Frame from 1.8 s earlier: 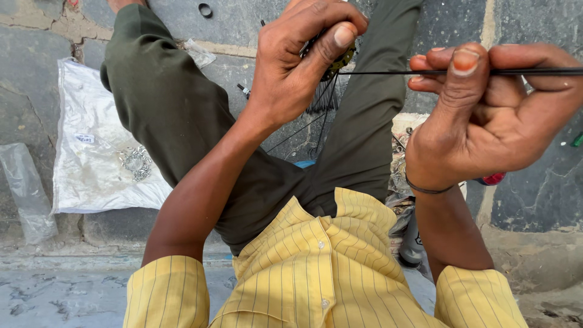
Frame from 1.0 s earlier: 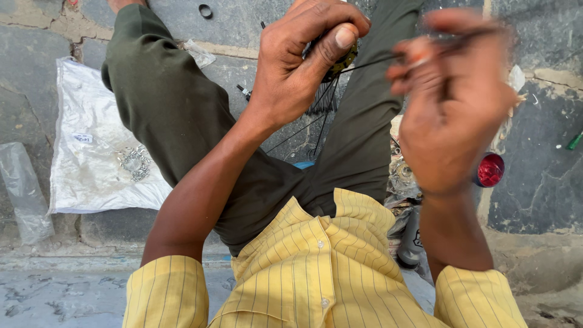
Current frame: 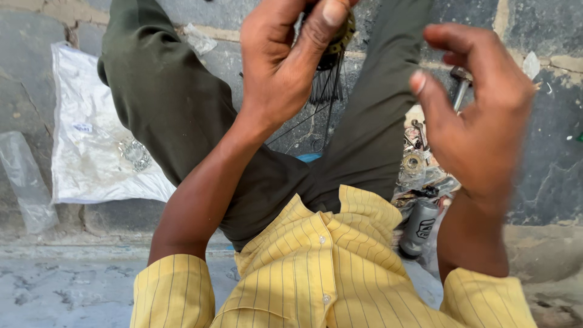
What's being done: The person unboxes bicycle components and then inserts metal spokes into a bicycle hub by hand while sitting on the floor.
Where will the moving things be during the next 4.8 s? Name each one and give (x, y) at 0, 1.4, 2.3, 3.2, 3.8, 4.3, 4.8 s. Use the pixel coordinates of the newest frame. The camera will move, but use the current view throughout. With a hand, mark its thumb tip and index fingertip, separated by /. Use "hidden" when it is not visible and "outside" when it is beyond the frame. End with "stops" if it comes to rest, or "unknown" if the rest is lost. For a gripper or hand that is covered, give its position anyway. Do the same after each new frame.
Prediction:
black bicycle hub: (332, 44) outside (307, 7) (318, 1) outside stops
left hand: (336, 23)/(347, 7) outside outside outside outside outside outside
right hand: (422, 71)/(430, 52) (340, 59)/(346, 57) outside outside outside outside outside

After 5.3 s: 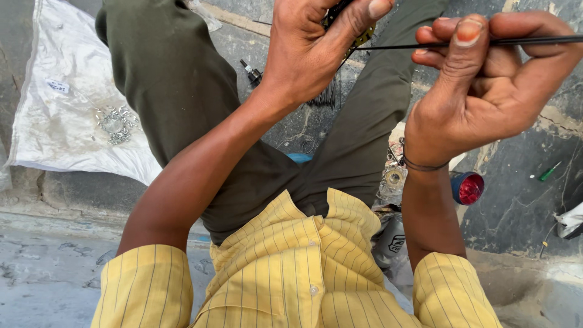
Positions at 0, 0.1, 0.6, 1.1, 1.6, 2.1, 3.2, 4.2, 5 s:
black bicycle hub: (348, 24) (348, 24) (348, 25) (346, 27) (342, 5) outside (331, 6) (325, 3) (330, 12)
small bunch of black spokes: (478, 43) (478, 42) (496, 32) (472, 35) hidden hidden hidden hidden hidden
small bunch of black spokes: hidden hidden hidden hidden hidden hidden (502, 25) (471, 9) (485, 2)
left hand: (380, 4)/(379, 11) (379, 5)/(379, 12) (369, 3)/(374, 6) (368, 8)/outside outside outside outside outside outside
right hand: (474, 24)/(496, 26) (470, 22)/(493, 24) (463, 19)/(468, 8) (464, 21)/(480, 8) outside (348, 60)/(354, 56) (496, 1)/outside (434, 1)/outside outside/(468, 0)

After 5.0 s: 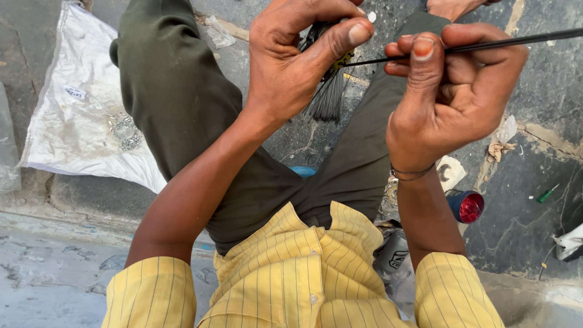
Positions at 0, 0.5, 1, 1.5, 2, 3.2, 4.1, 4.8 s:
black bicycle hub: (328, 49) (329, 48) (295, 47) (343, 59) (342, 75) (392, 95) (418, 45) (396, 17)
small bunch of black spokes: (465, 48) (410, 40) hidden hidden hidden hidden hidden hidden
left hand: (361, 34)/(356, 21) (357, 33)/(353, 20) (335, 34)/(325, 20) (361, 51)/(357, 31) (371, 59)/(367, 37) (445, 13)/(423, 29) outside outside
right hand: (431, 40)/(450, 45) (391, 64)/(391, 54) (322, 76)/(327, 79) (353, 80)/(378, 45) (336, 96)/(365, 56) (544, 23)/outside (530, 12)/outside (378, 71)/(399, 63)

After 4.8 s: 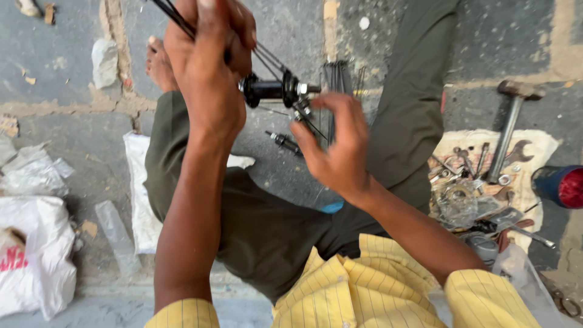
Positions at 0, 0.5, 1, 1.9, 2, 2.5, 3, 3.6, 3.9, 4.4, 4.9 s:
black bicycle hub: (271, 90) (270, 94) (278, 99) (260, 83) (257, 88) (242, 106) (274, 120) (274, 124) (271, 123) stops
bunch of black spokes: hidden hidden hidden (356, 111) (356, 108) (363, 78) (407, 160) (421, 179) (411, 176) (368, 169) (346, 163)
left hand: (205, 0)/(236, 31) (199, 5)/(224, 29) (204, 24)/(239, 42) (159, 46)/(205, 74) (151, 43)/(204, 75) (139, 39)/(188, 72) (159, 27)/(214, 80) (166, 31)/(223, 83) (168, 36)/(223, 83) (172, 38)/(226, 89) (171, 41)/(223, 89)
right hand: (299, 125)/(316, 110) (307, 135)/(320, 137) (248, 14)/(238, 39) (352, 106)/(358, 98) (353, 104)/(359, 97) (361, 75)/(362, 81) (463, 188)/(447, 165) (439, 208)/(437, 190) (445, 199)/(447, 189) (369, 189)/(372, 164) (334, 163)/(336, 148)

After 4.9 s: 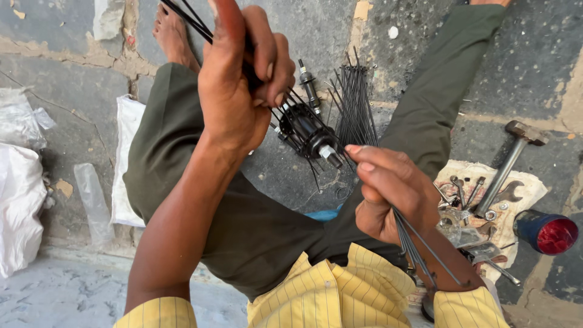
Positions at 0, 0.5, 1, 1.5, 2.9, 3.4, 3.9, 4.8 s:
black bicycle hub: (308, 131) (310, 136) (309, 139) (314, 148) (318, 151) (319, 136) (314, 118) (332, 99)
bunch of black spokes: (383, 182) (391, 193) (365, 188) (429, 197) (457, 218) (407, 184) (571, 149) (544, 186)
left hand: (217, 19)/(260, 79) (226, 24)/(270, 81) (223, 15)/(263, 80) outside/(250, 84) (181, 4)/(234, 88) outside/(238, 59) outside/(219, 33) outside/(214, 29)
right hand: (368, 180)/(373, 164) (377, 201)/(383, 187) (358, 172)/(358, 157) (456, 228)/(453, 206) (456, 221)/(460, 197) (375, 156)/(386, 143) (556, 163)/(574, 140) (578, 203)/outside

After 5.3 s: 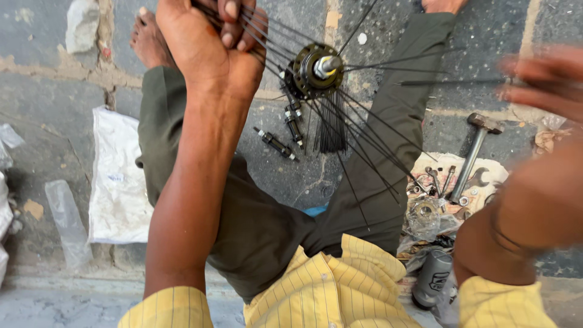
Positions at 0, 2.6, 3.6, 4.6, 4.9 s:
black bicycle hub: (315, 72) hidden (257, 33) (291, 88) (309, 85)
bunch of black spokes: hidden hidden (342, 102) (419, 72) (429, 159)
right hand: (473, 67)/(474, 59) (338, 98)/(357, 72) (342, 96)/(347, 88) (403, 69)/(398, 68) (467, 189)/(460, 173)

